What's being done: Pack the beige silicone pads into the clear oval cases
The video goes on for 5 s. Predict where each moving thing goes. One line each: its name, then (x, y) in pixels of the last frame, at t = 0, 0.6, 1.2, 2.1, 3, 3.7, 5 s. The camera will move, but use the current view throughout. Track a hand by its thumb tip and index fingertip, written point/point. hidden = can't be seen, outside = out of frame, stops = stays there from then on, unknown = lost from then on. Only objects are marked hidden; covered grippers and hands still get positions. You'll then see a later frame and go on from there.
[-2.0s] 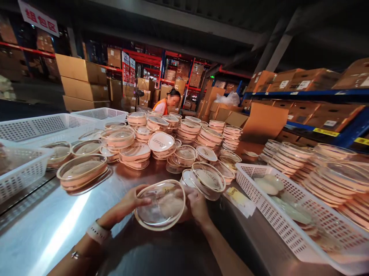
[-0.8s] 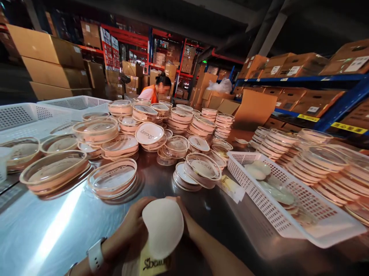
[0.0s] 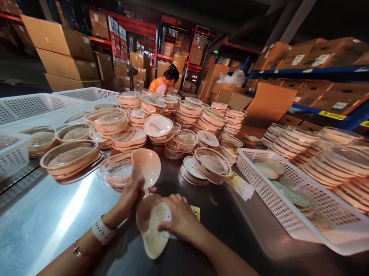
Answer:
pair of beige silicone pads: (150, 196) (153, 197) (152, 195) (150, 201) stops
yellow and white brand tag: (183, 215) (207, 248) (200, 246) (175, 205) (178, 182) (182, 167) (177, 170)
right hand: (156, 229)/(161, 200) (194, 234)/(182, 216) (194, 215)/(188, 212) (180, 192)/(178, 192) (189, 177)/(190, 178) (184, 179)/(187, 167) (179, 184)/(179, 169)

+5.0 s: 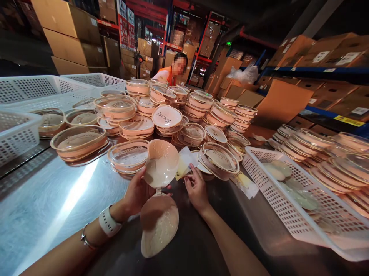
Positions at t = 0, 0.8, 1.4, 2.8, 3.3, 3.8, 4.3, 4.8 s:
pair of beige silicone pads: (159, 192) (158, 194) (157, 195) (157, 195) (158, 194) (160, 200) (158, 196) (172, 173)
yellow and white brand tag: (184, 163) (183, 163) (183, 164) (181, 166) (180, 168) (193, 156) (153, 160) (157, 168)
left hand: (151, 168)/(164, 166) (158, 171)/(162, 172) (150, 163)/(160, 166) (148, 167)/(160, 167) (150, 166)/(161, 167) (155, 166)/(171, 174) (161, 176)/(164, 173) (169, 182)/(170, 182)
right hand: (186, 177)/(187, 162) (184, 177)/(185, 164) (183, 178)/(184, 164) (180, 181)/(180, 166) (180, 181)/(179, 168) (188, 190)/(186, 175) (170, 208)/(163, 213) (175, 187)/(172, 175)

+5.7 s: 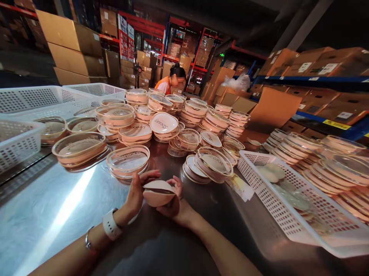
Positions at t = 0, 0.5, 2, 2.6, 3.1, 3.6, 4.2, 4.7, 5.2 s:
clear oval case: (128, 163) (128, 163) (164, 193) (163, 203) (166, 175) (178, 181) (169, 179) (49, 111) outside
pair of beige silicone pads: (159, 193) (167, 185) (163, 192) (163, 203) (165, 174) (178, 182) (170, 177) (46, 110) outside
left hand: (135, 173)/(156, 173) (146, 179)/(160, 171) (165, 202)/(165, 178) (164, 205)/(168, 177) (160, 182)/(151, 157) (165, 202)/(170, 171) (162, 186)/(173, 179) (29, 139)/(29, 113) outside
right hand: (156, 213)/(171, 176) (166, 198)/(176, 174) (183, 188)/(176, 180) (173, 196)/(175, 202) (191, 171)/(187, 173) (164, 200)/(164, 204) (173, 196)/(172, 201) (168, 192)/(168, 199) (162, 201)/(163, 210)

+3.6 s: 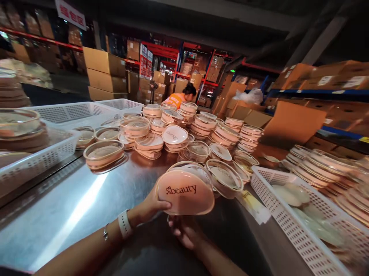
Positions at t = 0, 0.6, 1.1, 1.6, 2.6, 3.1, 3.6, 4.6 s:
clear oval case: (185, 189) (177, 187) (91, 123) (44, 138) (37, 130) (37, 130) (39, 130) outside
pair of beige silicone pads: (185, 191) (178, 186) (89, 123) (43, 138) (37, 130) (37, 130) (46, 130) hidden
left hand: (173, 208)/(178, 180) (170, 194)/(181, 188) (73, 144)/(77, 124) (32, 142)/(30, 124) unknown
right hand: (171, 207)/(171, 213) (179, 205)/(179, 211) (175, 200)/(174, 209) (169, 209)/(169, 220) (166, 216)/(164, 223) stops

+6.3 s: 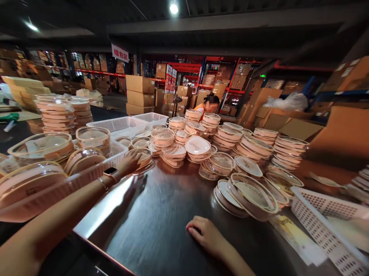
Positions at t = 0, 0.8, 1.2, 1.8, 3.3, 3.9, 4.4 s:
clear oval case: (140, 160) (190, 200) (188, 199) (200, 192) (188, 196) (185, 193) (194, 214)
pair of beige silicone pads: (140, 157) (190, 196) (188, 196) (202, 190) (189, 195) (189, 190) (199, 211)
white plastic basket: (55, 184) (73, 177) (66, 168) (133, 154) stops
left hand: (143, 166)/(144, 158) (96, 186)/(107, 169) (98, 166)/(97, 164) (192, 198)/(192, 187) (180, 190)/(186, 192) (166, 180)/(179, 183) (177, 191)/(188, 202)
right hand: (190, 228)/(185, 232) (192, 225)/(188, 203) (194, 223)/(188, 204) (220, 203)/(208, 195) (203, 206)/(203, 214) (205, 211)/(199, 213) (204, 206)/(206, 218)

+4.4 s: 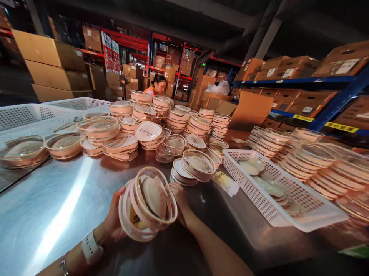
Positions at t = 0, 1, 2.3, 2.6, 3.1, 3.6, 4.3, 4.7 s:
clear oval case: (148, 203) (148, 194) (120, 172) (123, 168) stops
pair of beige silicone pads: (154, 197) (151, 193) (171, 180) (170, 177) (141, 199) (138, 195) (142, 214) (143, 219)
yellow and white brand tag: (136, 217) hidden (149, 187) (154, 179) (132, 249) (167, 242) (169, 242) (176, 214)
left hand: (126, 186)/(142, 193) (126, 198)/(140, 196) (104, 168)/(102, 162) (148, 196)/(155, 200) (144, 184)/(143, 190) unknown
right hand: (161, 188)/(165, 198) (151, 210)/(147, 198) (165, 194)/(164, 189) (167, 189)/(161, 184) (151, 217)/(150, 206) (157, 206)/(155, 186) (156, 194)/(156, 205) (166, 181)/(167, 177)

